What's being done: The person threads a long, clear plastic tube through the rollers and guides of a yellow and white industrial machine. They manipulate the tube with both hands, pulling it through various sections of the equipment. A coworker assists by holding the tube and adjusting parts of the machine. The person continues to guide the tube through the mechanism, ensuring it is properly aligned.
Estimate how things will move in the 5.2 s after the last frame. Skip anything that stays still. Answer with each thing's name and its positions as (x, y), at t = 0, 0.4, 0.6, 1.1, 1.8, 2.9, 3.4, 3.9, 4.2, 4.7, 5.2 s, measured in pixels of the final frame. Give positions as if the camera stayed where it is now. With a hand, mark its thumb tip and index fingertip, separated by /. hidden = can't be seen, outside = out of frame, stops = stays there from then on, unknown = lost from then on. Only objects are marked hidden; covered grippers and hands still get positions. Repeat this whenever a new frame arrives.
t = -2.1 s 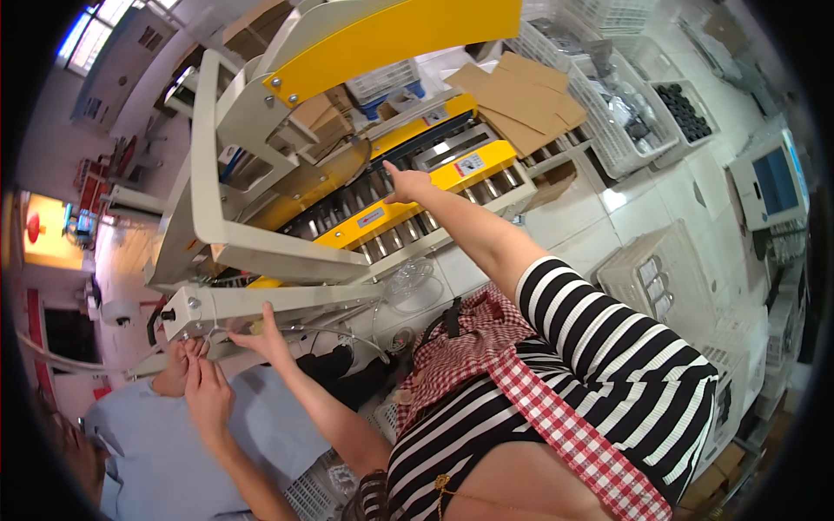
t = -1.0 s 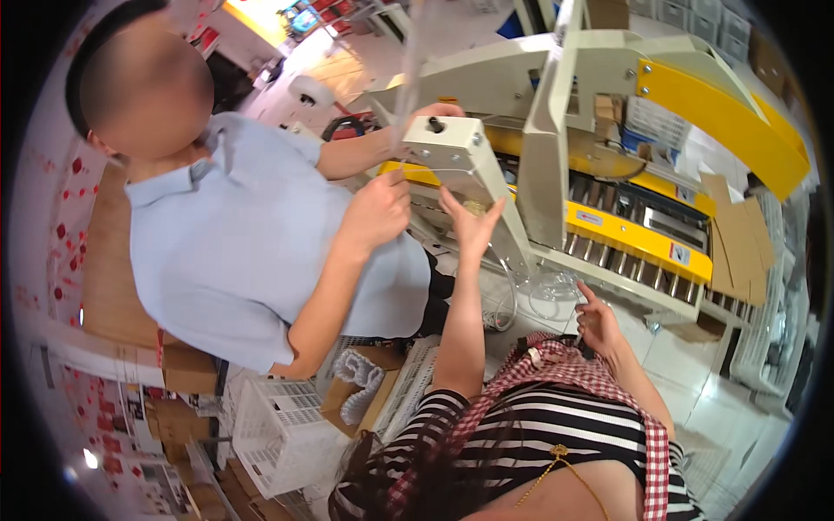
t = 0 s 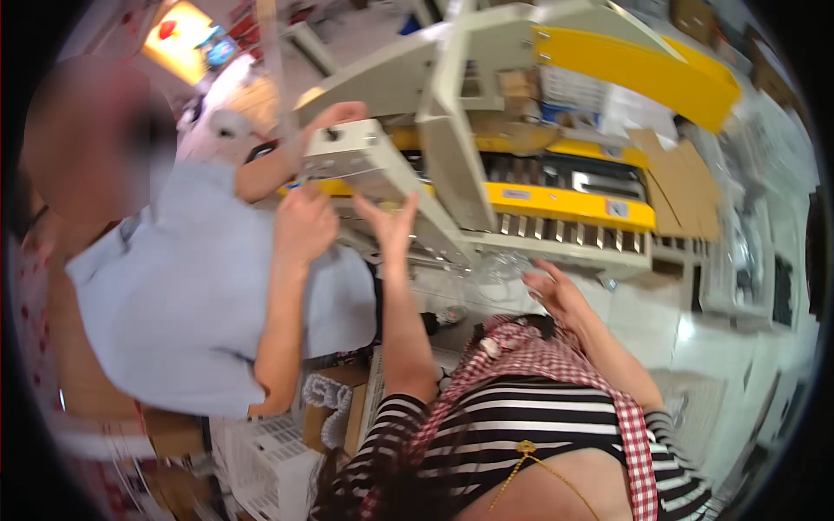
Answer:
clear plastic tube: (424, 247) (429, 248) (427, 246) (432, 258) (443, 258) (441, 247) (438, 251) (439, 258) (441, 259) (437, 250) (437, 250)
small yellowish bundle: (390, 204) hidden hidden hidden hidden (388, 211) (390, 214) (385, 214) (393, 210) (484, 267) (569, 277)
left hand: (414, 196)/(356, 189) (406, 195)/(384, 180) (406, 194)/(379, 178) (416, 190)/(384, 181) (409, 196)/(374, 185) (414, 196)/(350, 197) (414, 196)/(351, 198) (414, 197)/(350, 200) (416, 194)/(357, 197) (495, 259)/(488, 252) (578, 268)/(576, 262)
right hand: (538, 281)/(535, 259) (546, 204)/(557, 174) (545, 189)/(559, 168) (532, 203)/(525, 204) (509, 283)/(505, 305) (515, 297)/(505, 291) (516, 297)/(506, 295) (519, 291)/(509, 291) (520, 286)/(509, 283) (567, 263)/(559, 258) (629, 177)/(619, 171)

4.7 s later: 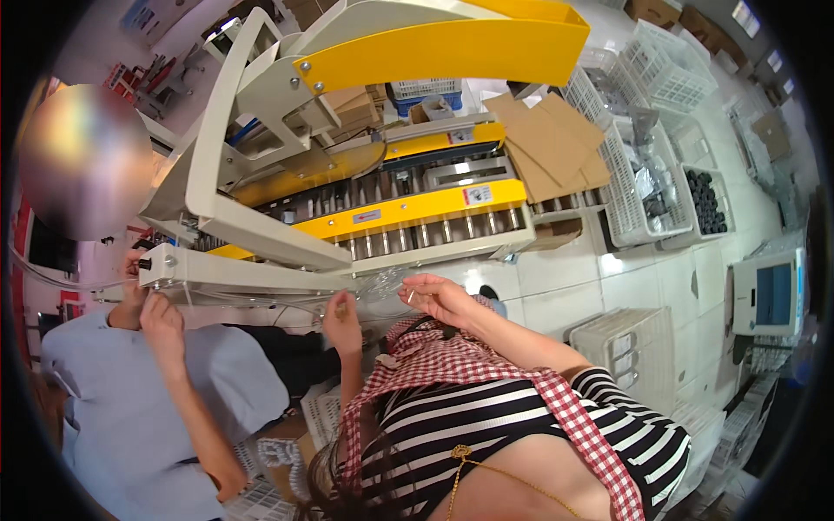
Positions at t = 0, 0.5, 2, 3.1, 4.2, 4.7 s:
small yellowish bundle: (341, 310) (427, 295) (496, 350) hidden hidden (613, 234)
left hand: (349, 299)/(342, 293) (434, 283)/(432, 277) (493, 337)/(483, 342) (520, 320)/(508, 318) (613, 245)/(588, 217) (472, 187)/(453, 181)
right hand: (417, 286)/(407, 282) (465, 172)/(453, 169) (413, 169)/(386, 157) (489, 256)/(490, 257) (609, 259)/(595, 254) (605, 225)/(610, 234)

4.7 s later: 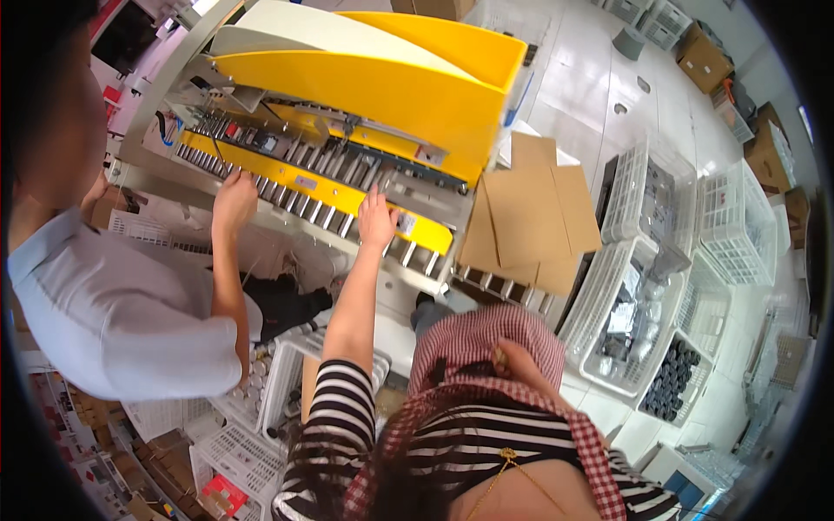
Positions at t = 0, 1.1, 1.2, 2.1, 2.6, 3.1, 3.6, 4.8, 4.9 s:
small yellowish bundle: (499, 356) (461, 339) (463, 340) (509, 349) hidden hidden hidden hidden hidden
left hand: (398, 213)/(383, 196) (381, 149)/(379, 139) (376, 158)/(376, 152) (439, 301)/(414, 271) (409, 280)/(412, 260) unknown
right hand: (500, 341)/(496, 354) (464, 325)/(457, 333) (466, 324)/(459, 333) (498, 355)/(496, 347) (504, 335)/(503, 336) (430, 305)/(435, 314) (455, 307)/(452, 303) (443, 322)/(444, 321) (443, 322)/(443, 322)

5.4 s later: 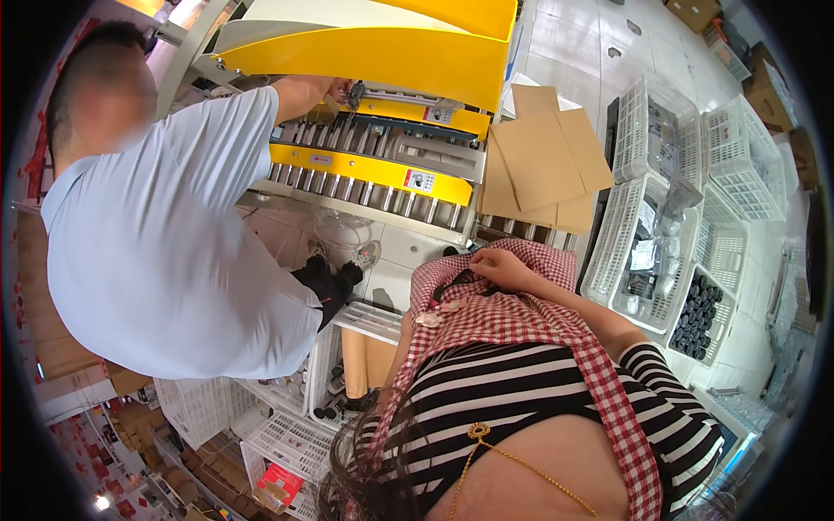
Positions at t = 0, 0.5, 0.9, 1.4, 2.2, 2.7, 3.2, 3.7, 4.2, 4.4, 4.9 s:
right hand: (473, 268)/(474, 267) (472, 267)/(473, 264) (478, 271)/(478, 267) (495, 278)/(494, 278) (471, 281)/(468, 278) (459, 269)/(455, 251) (455, 281)/(452, 269) (469, 299)/(465, 294) (466, 288)/(469, 289) (479, 290)/(482, 293) (487, 307)/(480, 305)

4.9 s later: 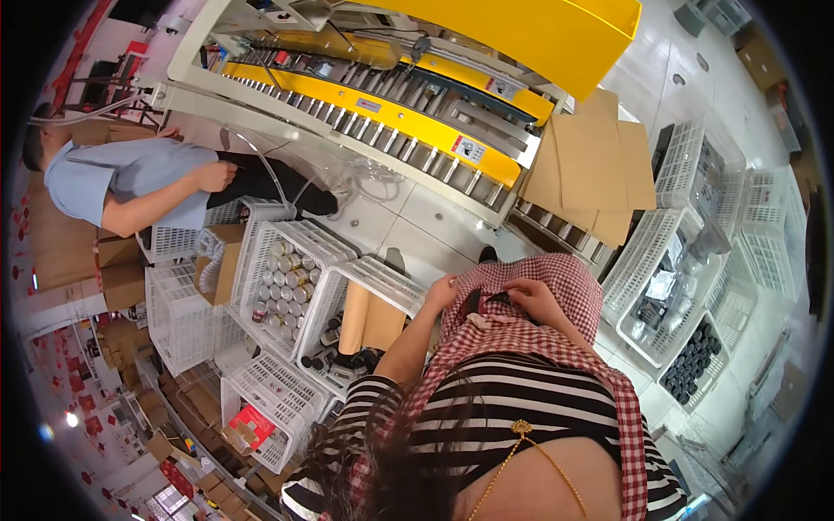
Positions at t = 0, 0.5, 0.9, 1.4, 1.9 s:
left hand: (455, 284)/(455, 277) (476, 287)/(474, 279) (545, 315)/(545, 313) (555, 273)/(549, 257) (652, 251)/(649, 239)
right hand: (511, 295)/(504, 291) (568, 299)/(559, 296) (604, 274)/(597, 269) (554, 273)/(542, 270) (636, 224)/(621, 228)

